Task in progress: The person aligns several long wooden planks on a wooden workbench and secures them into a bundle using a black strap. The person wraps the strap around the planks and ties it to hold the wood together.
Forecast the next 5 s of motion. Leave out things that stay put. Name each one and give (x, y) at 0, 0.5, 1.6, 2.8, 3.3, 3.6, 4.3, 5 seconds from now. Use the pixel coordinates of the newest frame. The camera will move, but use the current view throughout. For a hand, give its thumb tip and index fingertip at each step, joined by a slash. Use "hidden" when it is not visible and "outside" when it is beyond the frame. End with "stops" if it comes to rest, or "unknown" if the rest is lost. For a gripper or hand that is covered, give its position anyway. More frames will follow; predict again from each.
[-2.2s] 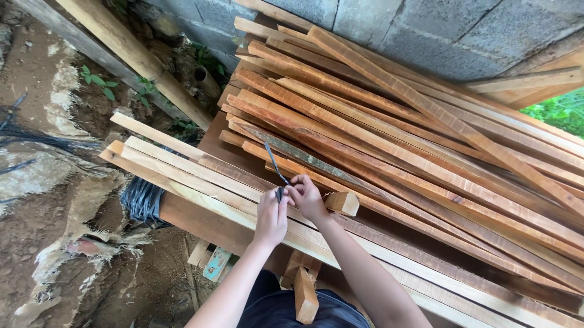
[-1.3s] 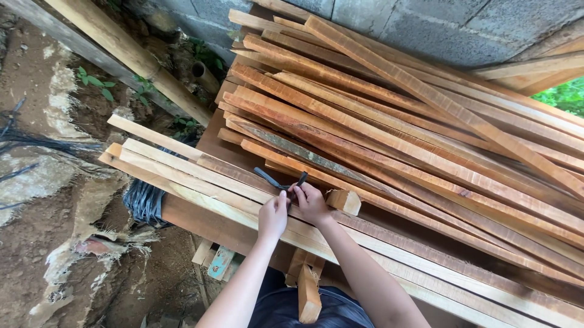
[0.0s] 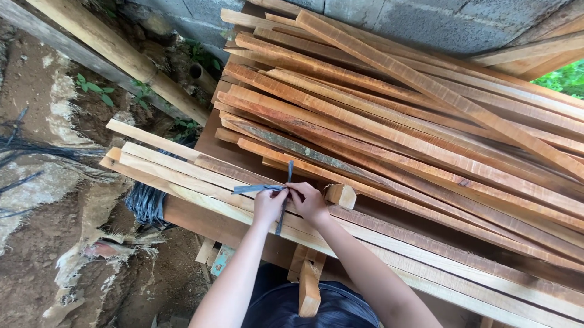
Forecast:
black strap: (285, 190) (287, 193) (290, 189) (288, 199) (286, 194) (294, 208) (288, 209) (298, 196)
left hand: (288, 191)/(285, 198) (294, 196)/(291, 194) (292, 186)/(291, 184) (284, 197)/(293, 203) (284, 193)/(289, 203) (296, 213)/(296, 213) (284, 216)/(281, 198) (297, 203)/(294, 209)
right hand: (291, 190)/(286, 187) (298, 197)/(291, 194) (297, 181)/(295, 187) (294, 186)/(296, 192) (293, 175)/(290, 186) (295, 185)/(291, 192) stops

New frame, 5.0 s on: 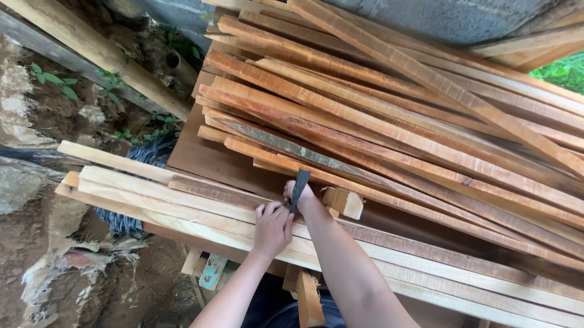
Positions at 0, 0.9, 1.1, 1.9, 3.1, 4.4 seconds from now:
black strap: (294, 202) (289, 204) (292, 204) (279, 201) stops
left hand: (294, 214)/(291, 220) (294, 217)/(292, 220) (294, 215)/(292, 219) (284, 187)/(283, 191) (286, 199)/(284, 197) (281, 183)/(279, 185)
right hand: (287, 186)/(285, 188) (285, 197)/(282, 199) (286, 190)/(284, 195) (283, 204)/(281, 198) (287, 200)/(284, 193) (288, 208)/(292, 212)

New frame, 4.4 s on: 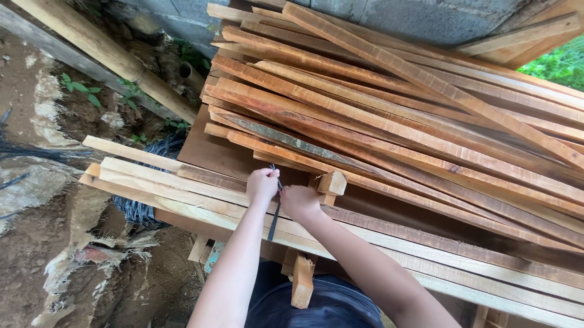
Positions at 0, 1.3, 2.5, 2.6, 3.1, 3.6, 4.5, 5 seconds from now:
bundle of long pale wooden planks: (374, 248) (374, 248) (362, 237) (363, 239) (365, 241) (356, 247) (363, 237) (363, 237)
black strap: (278, 190) (284, 186) (270, 202) stops
black strap: hidden hidden hidden hidden hidden hidden (169, 208) (195, 213)
left hand: (278, 173)/(277, 175) (286, 189)/(282, 188) (245, 206)/(246, 218) (244, 207)/(246, 216) (251, 207)/(249, 217) (218, 222)/(219, 224) (160, 218)/(163, 209) (166, 214)/(167, 207)
right hand: (284, 197)/(289, 201) (286, 165)/(280, 173) (255, 197)/(277, 202) (255, 198)/(277, 203) (258, 196)/(275, 197) (238, 190)/(239, 171) (176, 210)/(181, 209) (197, 223)/(193, 225)

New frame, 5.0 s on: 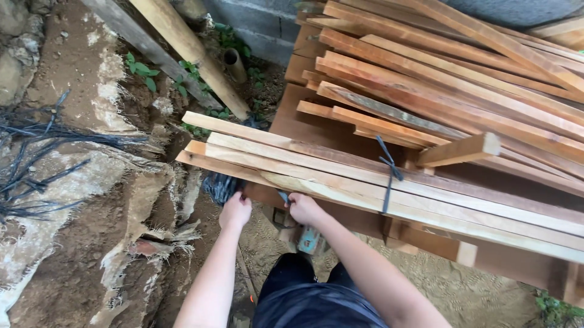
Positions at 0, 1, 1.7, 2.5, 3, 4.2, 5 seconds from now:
bundle of long pale wooden planks: (474, 210) (474, 210) (487, 225) (484, 232) (477, 229) (460, 232) (446, 228)
black strap: (282, 198) (483, 206) (562, 249) (536, 252) (540, 262) (548, 262) (562, 261)
left hand: (248, 201)/(244, 195) (456, 202)/(441, 192) (523, 221)/(502, 197) (558, 226)/(523, 219) (551, 232)/(524, 229) (513, 281)/(536, 232) (508, 280)/(531, 230)
right hand: (292, 206)/(286, 209) (492, 213)/(478, 211) (559, 253)/(544, 257) (547, 253)/(524, 254) (553, 266)/(528, 269) (578, 257)/(527, 266) (563, 263)/(550, 261)

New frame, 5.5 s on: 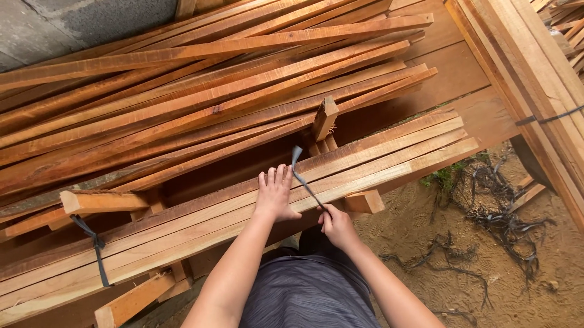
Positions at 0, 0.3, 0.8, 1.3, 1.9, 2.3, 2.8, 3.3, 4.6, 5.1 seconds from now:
black strap: (321, 206) (328, 209) (332, 229) (334, 225) (300, 241) (299, 244) (297, 252) (296, 154) (303, 179) (291, 155)
left hand: (299, 218)/(289, 167) (299, 219)/(289, 165) (296, 218)/(288, 166) (303, 189)/(287, 163) (289, 162)/(277, 173) (280, 185)/(276, 192) (273, 195)/(272, 198) (293, 157)/(293, 156) (295, 155)/(298, 159) (280, 145)/(287, 148)
right hand: (326, 215)/(317, 212) (333, 217)/(332, 225) (335, 233)/(333, 239) (310, 222)/(306, 226) (305, 209)/(301, 215) (304, 215)/(301, 221) (303, 224)/(302, 231) (310, 229)/(311, 235) (305, 164)/(295, 178) (294, 162)/(289, 160)

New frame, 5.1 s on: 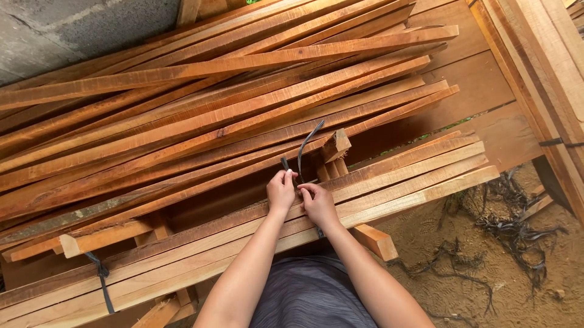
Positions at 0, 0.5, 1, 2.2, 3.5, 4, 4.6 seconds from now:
left hand: (289, 173)/(297, 176) (290, 172)/(299, 174) (302, 174)/(303, 179) (301, 189)/(301, 189) (296, 172)/(302, 184) (292, 174)/(297, 185) (302, 179)/(305, 191)
right hand: (304, 191)/(298, 189) (301, 193)/(297, 186) (304, 191)/(300, 194) (310, 193)/(302, 183) (299, 183)/(298, 190) (298, 207)/(298, 212) (301, 199)/(300, 201)

